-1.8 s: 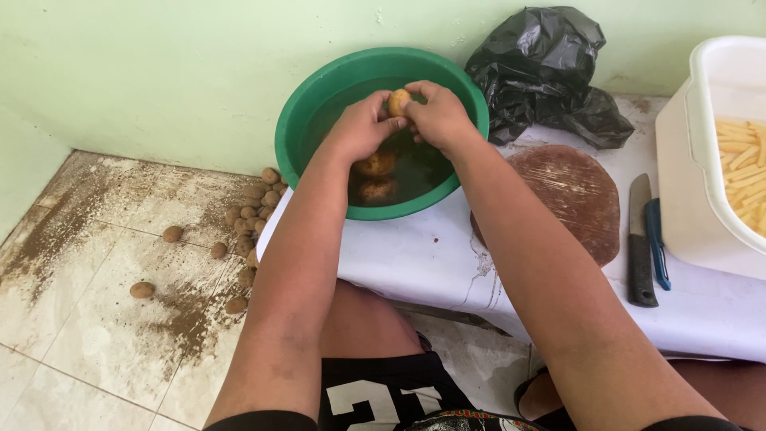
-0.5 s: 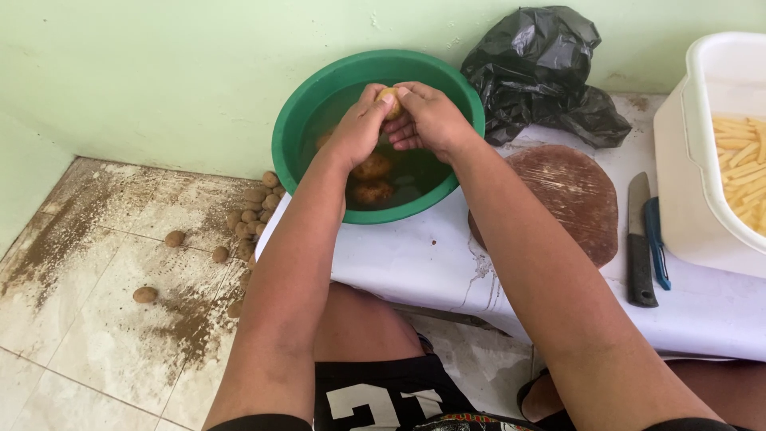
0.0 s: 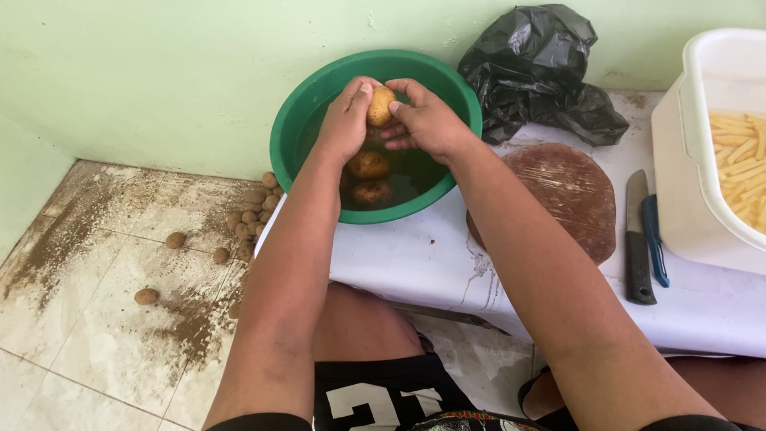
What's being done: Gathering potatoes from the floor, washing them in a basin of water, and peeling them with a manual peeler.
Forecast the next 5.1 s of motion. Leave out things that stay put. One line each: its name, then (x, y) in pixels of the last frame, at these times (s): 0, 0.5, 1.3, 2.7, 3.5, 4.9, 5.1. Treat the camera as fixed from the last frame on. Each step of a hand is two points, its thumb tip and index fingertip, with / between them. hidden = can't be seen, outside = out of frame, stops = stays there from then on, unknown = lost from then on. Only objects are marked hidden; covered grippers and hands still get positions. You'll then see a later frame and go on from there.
left hand: (368, 86)/(384, 90) (373, 86)/(387, 101) (384, 108)/(388, 83) (400, 126)/(394, 89) (382, 92)/(384, 96) (404, 133)/(392, 102) (397, 120)/(370, 92)
right hand: (393, 103)/(389, 84) (393, 118)/(382, 87) (394, 123)/(393, 96) (388, 109)/(381, 95) (397, 90)/(386, 92) (388, 102)/(400, 109) (404, 76)/(398, 90)

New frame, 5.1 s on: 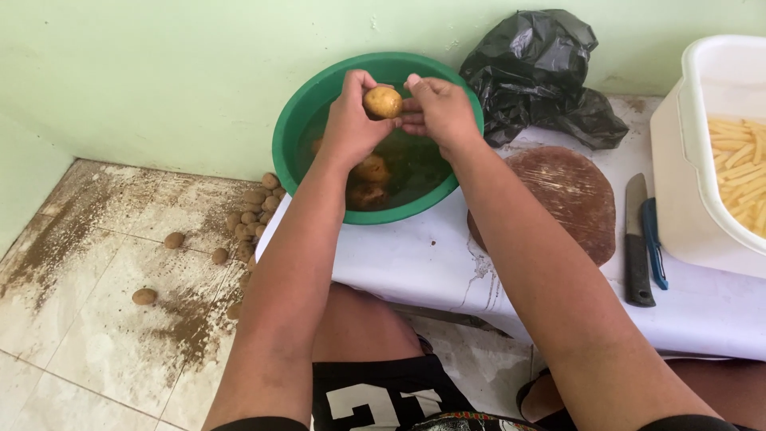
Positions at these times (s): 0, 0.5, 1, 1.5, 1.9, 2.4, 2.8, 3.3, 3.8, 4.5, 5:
small yellow potato: (382, 103) (388, 105) (389, 103) (386, 107) (379, 105) (399, 139) (387, 105) (394, 116) (398, 111) (394, 102) (437, 61)
black plastic bag: (534, 79) (534, 79) (534, 79) (534, 79) (534, 79) (534, 79) (534, 79) (534, 79) (534, 79) (522, 73) (575, 51)
left hand: (400, 120)/(374, 92) (406, 123)/(395, 94) (405, 117)/(393, 88) (402, 118)/(394, 107) (401, 115)/(385, 100) (397, 144)/(394, 141) (406, 123)/(393, 86) (413, 139)/(395, 104) (400, 110)/(398, 92) (414, 95)/(408, 104) (520, 82)/(520, 68)
right hand: (408, 77)/(401, 90) (401, 89)/(395, 89) (404, 94)/(401, 97) (407, 91)/(409, 101) (391, 102)/(386, 90) (409, 90)/(406, 100) (400, 88)/(393, 95) (397, 98)/(392, 115) (404, 75)/(410, 107) (543, 88)/(582, 50) (658, 4)/outside

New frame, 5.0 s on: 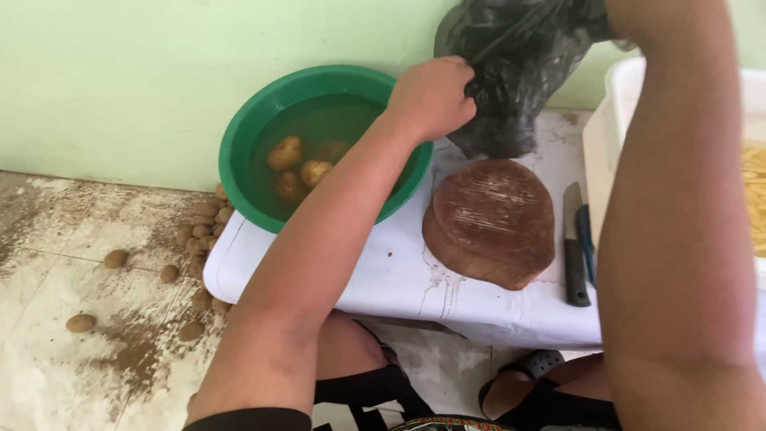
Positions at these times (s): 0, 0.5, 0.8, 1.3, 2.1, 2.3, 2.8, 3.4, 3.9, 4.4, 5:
small yellow potato: (386, 76) (443, 21) (475, 146) hidden hidden hidden hidden hidden hidden hidden hidden
black plastic bag: (515, 69) (514, 78) (537, 95) (532, 130) (540, 87) (537, 49) (515, 84) (562, 68) (493, 83) (525, 87) (505, 95)
left hand: (468, 95)/(468, 82) (471, 32)/(473, 17) (487, 169)/(503, 144) (498, 163)/(489, 159) (494, 121)/(496, 131) (533, 116)/(552, 106) (437, 109)/(437, 115) (500, 74)/(523, 53) (441, 135)/(452, 127) (432, 118)/(439, 136) (434, 124)/(436, 129)
right hand: (586, 27)/outside (627, 26)/(594, 32) (549, 128)/(547, 134) (529, 146)/(561, 151) (524, 140)/(531, 59) (558, 106)/(570, 78) (532, 103)/(577, 89) (477, 137)/(482, 86) (497, 84)/(508, 55) (559, 102)/(601, 13) (515, 104)/(515, 116)

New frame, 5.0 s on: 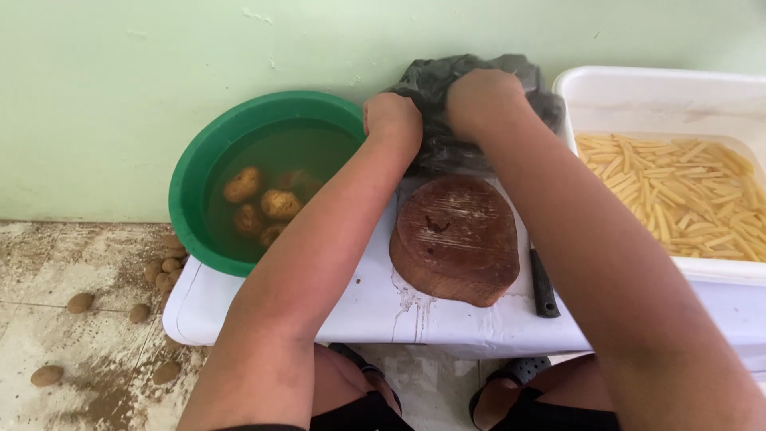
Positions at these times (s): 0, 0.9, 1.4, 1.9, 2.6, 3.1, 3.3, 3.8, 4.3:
black plastic bag: (455, 110) (446, 109) (447, 110) (488, 131) (484, 131) (439, 119) (434, 122) (464, 134) (465, 131)
blue peeler: (552, 253) (552, 253) (552, 253) (552, 253) (563, 238) (513, 160) (495, 132) (453, 67) (532, 140)
left hand: (393, 141)/(397, 145) (430, 175)/(427, 184) (431, 168)/(431, 168) (452, 164)/(466, 175) (428, 145)/(448, 134) (424, 188)/(423, 178) (437, 190)/(444, 181) (418, 171)/(421, 127) (501, 177)/(510, 164)
right hand: (468, 118)/(470, 129) (466, 131)/(475, 131) (495, 113)/(506, 99) (552, 284)/(557, 265) (568, 291)/(560, 265) (481, 94)/(472, 87) (477, 86)/(464, 78) (493, 55)/(500, 60) (533, 132)/(557, 74)

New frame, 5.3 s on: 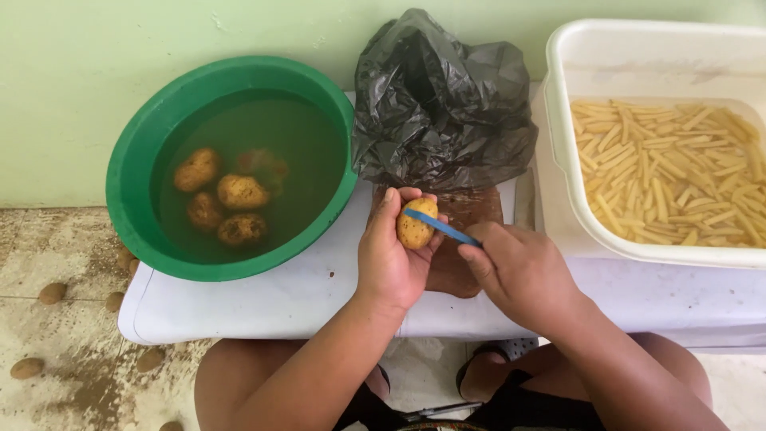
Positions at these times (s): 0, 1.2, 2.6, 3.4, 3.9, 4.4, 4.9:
blue peeler: (445, 229) (439, 230) (446, 215) (421, 248) (431, 235) (439, 232) (443, 227)
left hand: (388, 191)/(415, 194) (389, 199)/(406, 197) (393, 205)/(396, 206) (382, 200)/(394, 199) (396, 194)/(413, 196) (397, 194)/(414, 196) (401, 201)/(416, 208)
right hand: (462, 245)/(472, 245) (455, 242)/(469, 243) (462, 235)/(478, 239) (441, 257)/(457, 252) (442, 246)/(455, 247) (442, 237)/(458, 264) (446, 229)/(464, 260)

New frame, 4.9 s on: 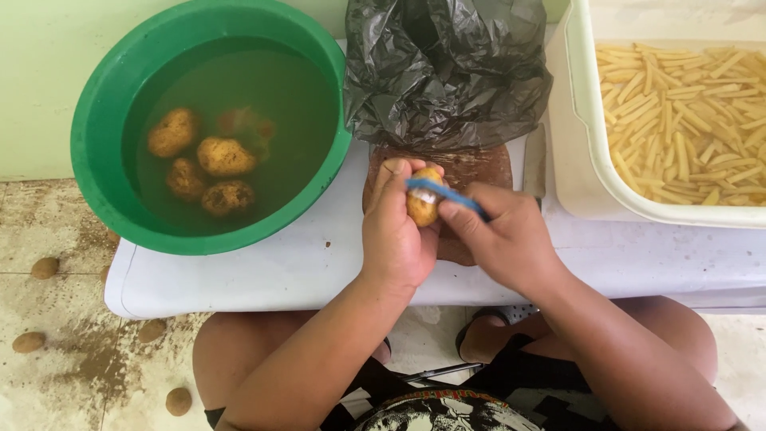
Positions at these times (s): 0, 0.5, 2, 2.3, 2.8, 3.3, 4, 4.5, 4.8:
small yellow potato: (424, 196) (418, 189) (419, 189) (420, 197) (415, 182) (417, 195) (422, 184) stops
blue peeler: (450, 195) (442, 208) (445, 201) (461, 151) (462, 160) (501, 132) (544, 179) (668, 250) (730, 237)
left hand: (399, 167)/(415, 173) (385, 165)/(405, 170) (386, 165)/(405, 167) (390, 163)/(413, 170) (380, 148)/(422, 147) (389, 153)/(416, 160) (428, 187)/(416, 152) (416, 183)/(413, 149) (422, 183)/(419, 149)
right hand: (449, 196)/(469, 230) (440, 210)/(469, 244) (445, 199)/(471, 232) (465, 171)/(469, 204) (487, 181)/(465, 197) (522, 161)/(516, 150) (540, 225)/(543, 211) (693, 282)/(679, 259) (637, 275)/(644, 264)

